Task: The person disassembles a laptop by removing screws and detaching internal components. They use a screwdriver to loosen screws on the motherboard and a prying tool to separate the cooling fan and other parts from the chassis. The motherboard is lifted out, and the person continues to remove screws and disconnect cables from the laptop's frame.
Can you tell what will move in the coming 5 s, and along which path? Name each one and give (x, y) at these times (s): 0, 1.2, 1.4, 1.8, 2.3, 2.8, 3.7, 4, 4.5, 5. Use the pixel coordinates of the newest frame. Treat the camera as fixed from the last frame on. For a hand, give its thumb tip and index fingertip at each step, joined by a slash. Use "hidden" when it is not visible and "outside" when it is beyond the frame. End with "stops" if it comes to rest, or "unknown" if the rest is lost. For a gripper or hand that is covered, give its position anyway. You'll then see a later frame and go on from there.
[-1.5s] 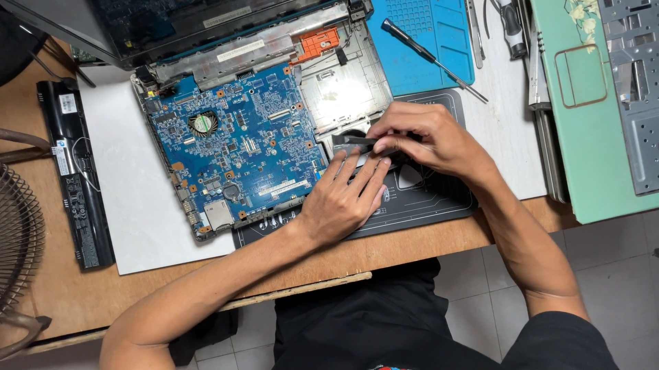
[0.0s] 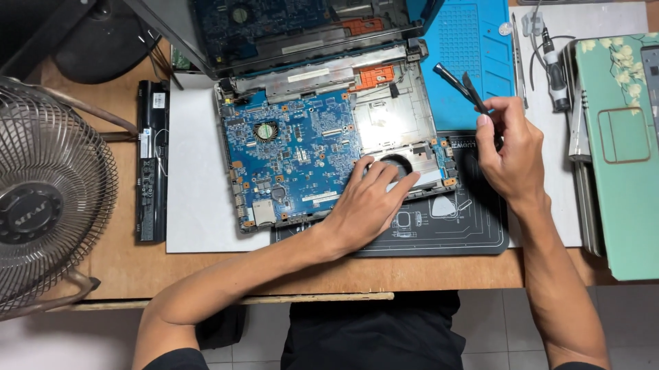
black pry tool: (481, 106) (440, 154) (441, 159) (555, 91) (543, 69) (518, 115) (498, 123) (503, 124) (508, 125) (506, 118)
white ribbon cable: (424, 178) (415, 155) (412, 157) (508, 68) (507, 70) (502, 74) stops
left hand: (398, 192)/(417, 174) (394, 167)/(404, 152) (394, 166)/(406, 152) (410, 187)/(417, 154) (418, 185)/(420, 157) (442, 155)/(427, 138) (442, 147)/(430, 133) (440, 135)/(426, 138) (439, 137)/(423, 137) (439, 141)/(426, 141)
right hand: (484, 117)/(487, 109) (424, 162)/(425, 138) (429, 161)/(425, 148) (520, 92)/(531, 94) (539, 96)/(518, 93) (504, 109)/(527, 106) (485, 117)/(507, 112) (493, 116)/(512, 114) (498, 116)/(519, 116) (495, 112)/(523, 104)

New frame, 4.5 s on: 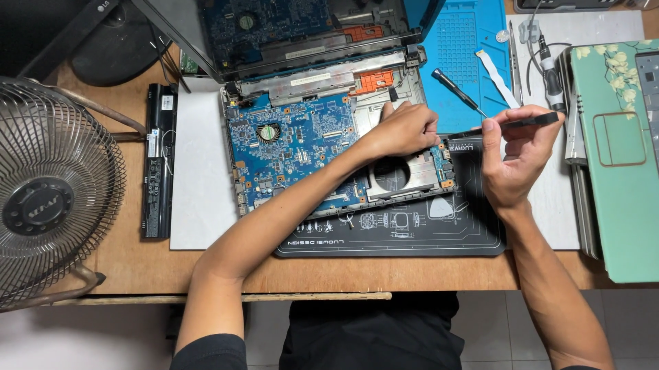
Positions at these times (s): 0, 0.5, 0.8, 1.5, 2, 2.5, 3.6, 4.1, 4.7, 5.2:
black pry tool: (502, 126) (500, 120) (501, 120) (502, 121) (490, 126) (488, 128) (447, 147) (466, 151) (496, 110) (503, 118)
small blue circuit board: (443, 165) (443, 165) (443, 165) (443, 165) (443, 165) (443, 165) (443, 165) (443, 165) (441, 163) (449, 146)
right hand: (492, 118)/(513, 118) (490, 114)/(516, 107) (488, 115)/(509, 111) (488, 116)/(502, 113) (472, 121)/(489, 120) (471, 126)/(487, 124) (429, 151)/(433, 150) (439, 152)/(448, 146) (492, 116)/(479, 106) (487, 115)/(483, 115)

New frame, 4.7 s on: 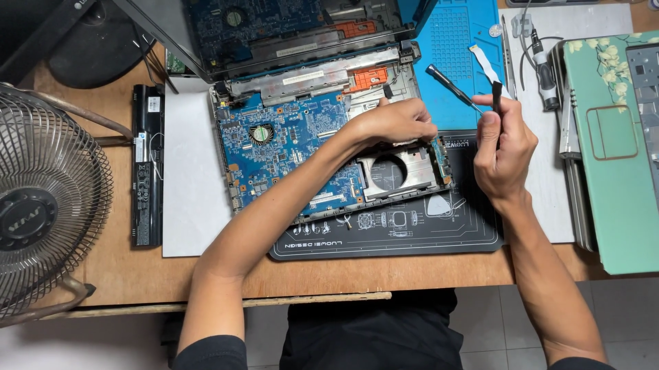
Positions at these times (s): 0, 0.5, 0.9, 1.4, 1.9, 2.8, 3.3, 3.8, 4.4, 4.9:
black pry tool: (496, 105) (502, 112) (497, 112) (486, 115) (482, 118) (478, 118) (482, 117) (499, 109) (539, 87) (527, 89)
small blue circuit board: (441, 159) (449, 142) (449, 112) (446, 115) (445, 115) (448, 117) (453, 112) (478, 110) (517, 83) (504, 83)
left hand: (437, 133)/(411, 135) (438, 124)/(423, 133) (432, 96)/(423, 108) (433, 103)/(430, 109) (433, 101)/(431, 109) (433, 101)/(435, 110) (434, 101)/(434, 104) (459, 99)/(455, 106) (495, 79)/(492, 87) (491, 79)/(469, 100)
right hand: (493, 111)/(479, 100) (487, 110)/(483, 110) (466, 110)/(479, 102) (456, 114)/(469, 97) (452, 118)/(462, 99) (450, 123)/(461, 104) (457, 121)/(467, 103) (471, 117)/(486, 100) (515, 93)/(534, 86) (503, 90)/(523, 84)

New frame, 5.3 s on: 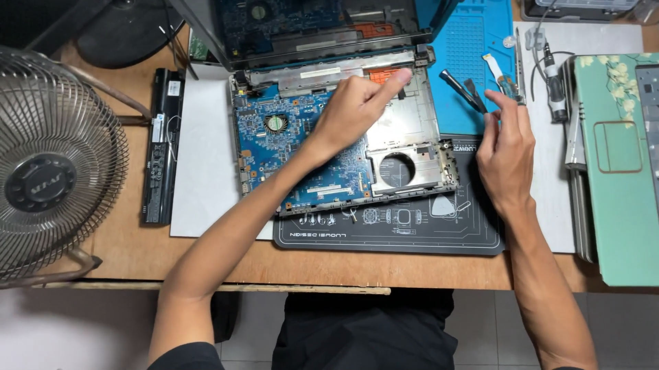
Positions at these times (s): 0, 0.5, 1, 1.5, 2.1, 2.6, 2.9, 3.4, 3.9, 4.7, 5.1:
black pry tool: (478, 100) (438, 114) (415, 115) (416, 111) (415, 109) (413, 113) (417, 107) (418, 103) (411, 105) stops
left hand: (406, 82)/(371, 121) (261, 73)/(265, 96) (218, 78)/(223, 86) (235, 91)/(234, 90) (229, 85)/(229, 89) (236, 90)/(231, 95) (224, 90)/(229, 86) (230, 89)/(230, 86) (229, 92)/(230, 87) (239, 94)/(234, 87) (237, 87)/(235, 82)
right hand: (492, 116)/(488, 93) (465, 124)/(464, 117) (458, 126)/(462, 117) (457, 126)/(461, 117) (456, 125)/(461, 117) (456, 124)/(461, 118) (455, 126)/(461, 118) (456, 125)/(463, 117) stops

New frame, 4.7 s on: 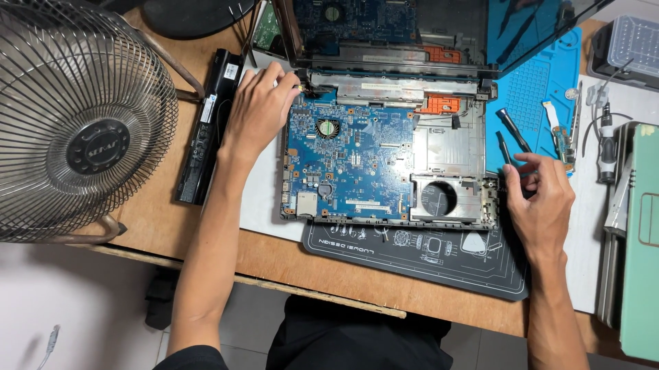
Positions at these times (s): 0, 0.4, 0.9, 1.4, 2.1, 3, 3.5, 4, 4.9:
black pry tool: (506, 153) (503, 151) (494, 163) (502, 179) (502, 179) (502, 179) (502, 179) (502, 179) hidden
large blue motherboard: (349, 161) (349, 161) (349, 161) (349, 161) (349, 162) (356, 156) (359, 156) (365, 160) (411, 155)
left hand: (298, 92)/(295, 84) (299, 84)/(298, 80) (306, 82)/(297, 76) (317, 89)/(311, 76) (317, 90)/(310, 74) (310, 89)/(311, 73) (291, 84)/(305, 70) (270, 77)/(297, 70) (286, 76)/(299, 71)
right hand: (510, 166)/(518, 160) (512, 166)/(520, 160) (527, 160)/(537, 195) (459, 169)/(458, 168) (410, 153)/(414, 143) (410, 144)/(419, 128) (415, 140)/(424, 128) (422, 139)/(427, 124) (479, 127)/(476, 111)

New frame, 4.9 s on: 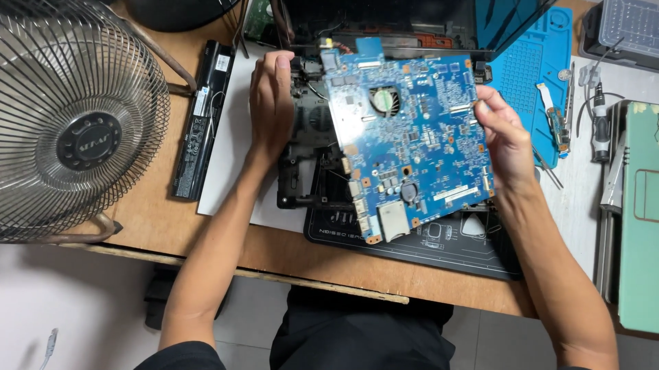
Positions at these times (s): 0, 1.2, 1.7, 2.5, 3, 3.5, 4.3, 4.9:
large blue motherboard: (410, 141) (431, 148) (432, 149) (429, 153) (430, 153) (438, 158) (497, 175) (600, 204)
open laptop chassis with screen: (386, 46) (386, 46) (398, 70) (391, 77) (385, 77) (386, 85) stops
left hand: (281, 63)/(293, 59) (349, 113)/(353, 96) (294, 12)/outside (296, 32)/outside (314, 31)/outside (333, 60)/(315, 5) (437, 157)/(433, 139) (561, 161)/(565, 134)
right hand: (477, 109)/(473, 94) (508, 138)/(511, 124) (506, 138)/(511, 127) (502, 140)/(507, 129) (504, 141)/(509, 128) (510, 144)/(513, 132) (572, 178)/(578, 167) outside

